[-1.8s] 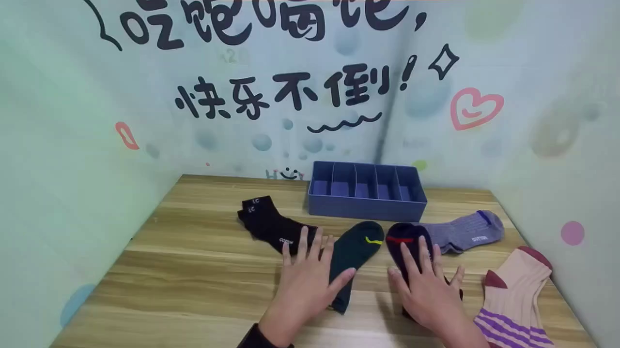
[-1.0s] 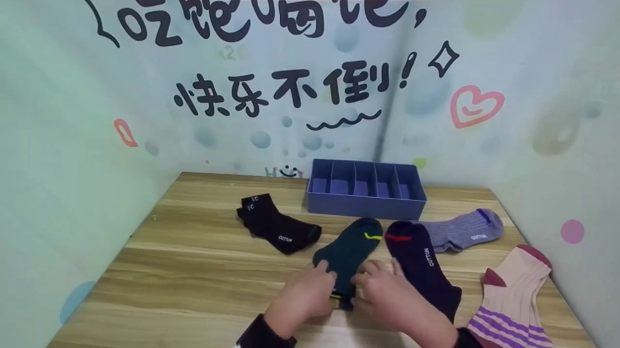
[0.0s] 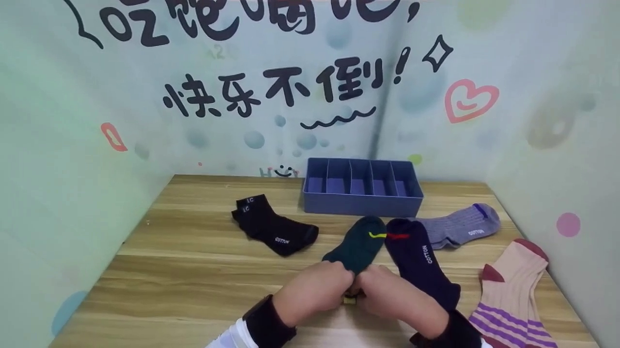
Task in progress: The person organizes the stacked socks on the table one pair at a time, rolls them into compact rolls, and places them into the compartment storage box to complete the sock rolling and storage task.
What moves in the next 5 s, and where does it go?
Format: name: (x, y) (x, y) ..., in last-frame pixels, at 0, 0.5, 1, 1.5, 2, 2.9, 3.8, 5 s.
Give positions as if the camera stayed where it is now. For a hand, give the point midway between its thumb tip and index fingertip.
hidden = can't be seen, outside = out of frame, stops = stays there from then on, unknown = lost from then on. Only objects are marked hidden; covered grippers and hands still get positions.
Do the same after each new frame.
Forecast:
right hand: (351, 289) (353, 283) (354, 287) (362, 296) (362, 285) (366, 292) (366, 288) (359, 295)

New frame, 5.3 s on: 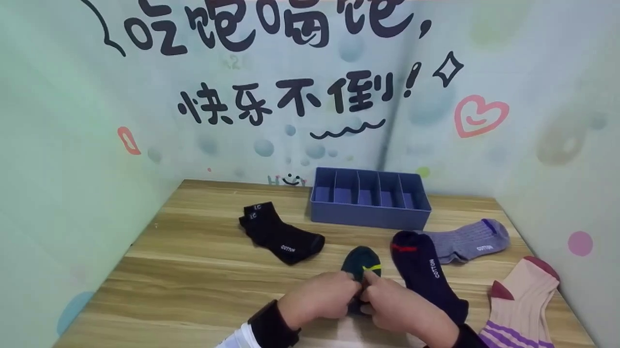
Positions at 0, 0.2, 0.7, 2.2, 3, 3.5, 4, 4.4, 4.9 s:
dark green sock pair with yellow stripe: (359, 273) (360, 273) (359, 277) (358, 295) (359, 297) (357, 299) (368, 255) (413, 183) (413, 193)
black sock pair with white lettering: (278, 234) (278, 234) (278, 234) (278, 234) (278, 234) (278, 234) (278, 234) (279, 234) (302, 251)
left hand: (349, 296) (349, 304) (346, 296) (352, 309) (350, 298) (355, 286) (336, 249) (308, 255) (332, 282)
right hand: (362, 303) (363, 296) (357, 302) (363, 308) (363, 308) (359, 296) (379, 252) (413, 183) (398, 199)

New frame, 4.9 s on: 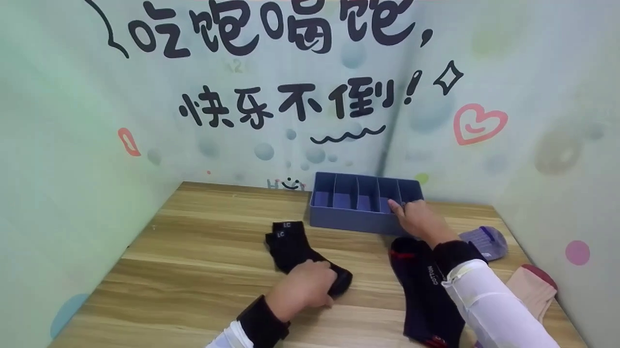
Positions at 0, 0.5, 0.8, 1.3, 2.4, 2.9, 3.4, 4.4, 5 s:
black sock pair with white lettering: (301, 256) (335, 278) (345, 300) (345, 312) (344, 315) (341, 316) (343, 297) (355, 300) (353, 291)
left hand: (330, 288) (361, 302) (324, 270) (308, 282) (305, 281) (310, 289) (308, 297) (334, 313) (340, 307)
right hand: (398, 205) (366, 258) (376, 300) (385, 297) (386, 308) (372, 306) unknown

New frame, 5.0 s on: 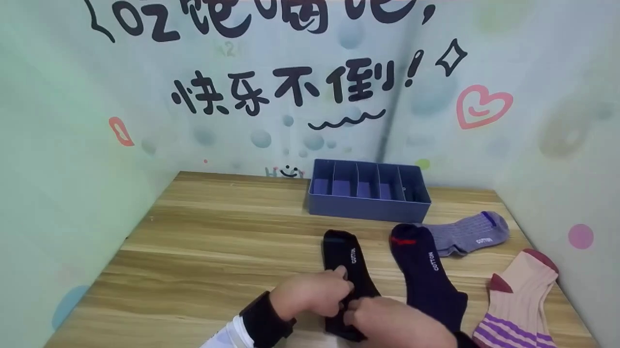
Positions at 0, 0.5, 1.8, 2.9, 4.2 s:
black sock pair with white lettering: (353, 278) (351, 274) (354, 266) (355, 264) (360, 269)
left hand: (340, 294) (332, 315) (334, 297) (343, 287) (342, 286)

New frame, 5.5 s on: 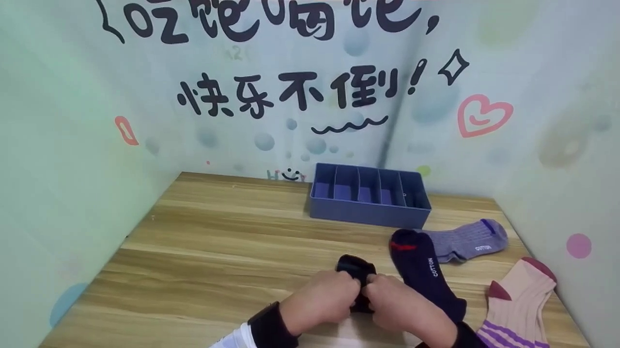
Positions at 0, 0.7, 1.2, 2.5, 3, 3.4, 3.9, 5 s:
black sock pair with white lettering: (359, 277) (361, 285) (361, 286) (363, 290) (362, 297) (365, 293) (398, 174) (390, 197)
left hand: (345, 295) (346, 293) (349, 286) (349, 291) (347, 292) (353, 277) (356, 266) (352, 281)
right hand: (372, 301) (372, 290) (373, 291) (369, 279) (365, 299) (369, 285) (398, 174) unknown

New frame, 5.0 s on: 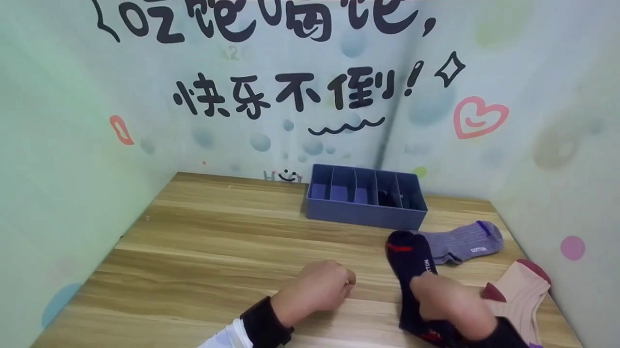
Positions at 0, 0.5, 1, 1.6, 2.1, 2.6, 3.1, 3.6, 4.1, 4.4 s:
navy sock pair with red stripe: hidden (394, 283) (367, 282) (368, 284) (368, 282) (364, 278) stops
left hand: (348, 282) (354, 295) (353, 312) (350, 313) (347, 330) (353, 317) (352, 311) (352, 306) stops

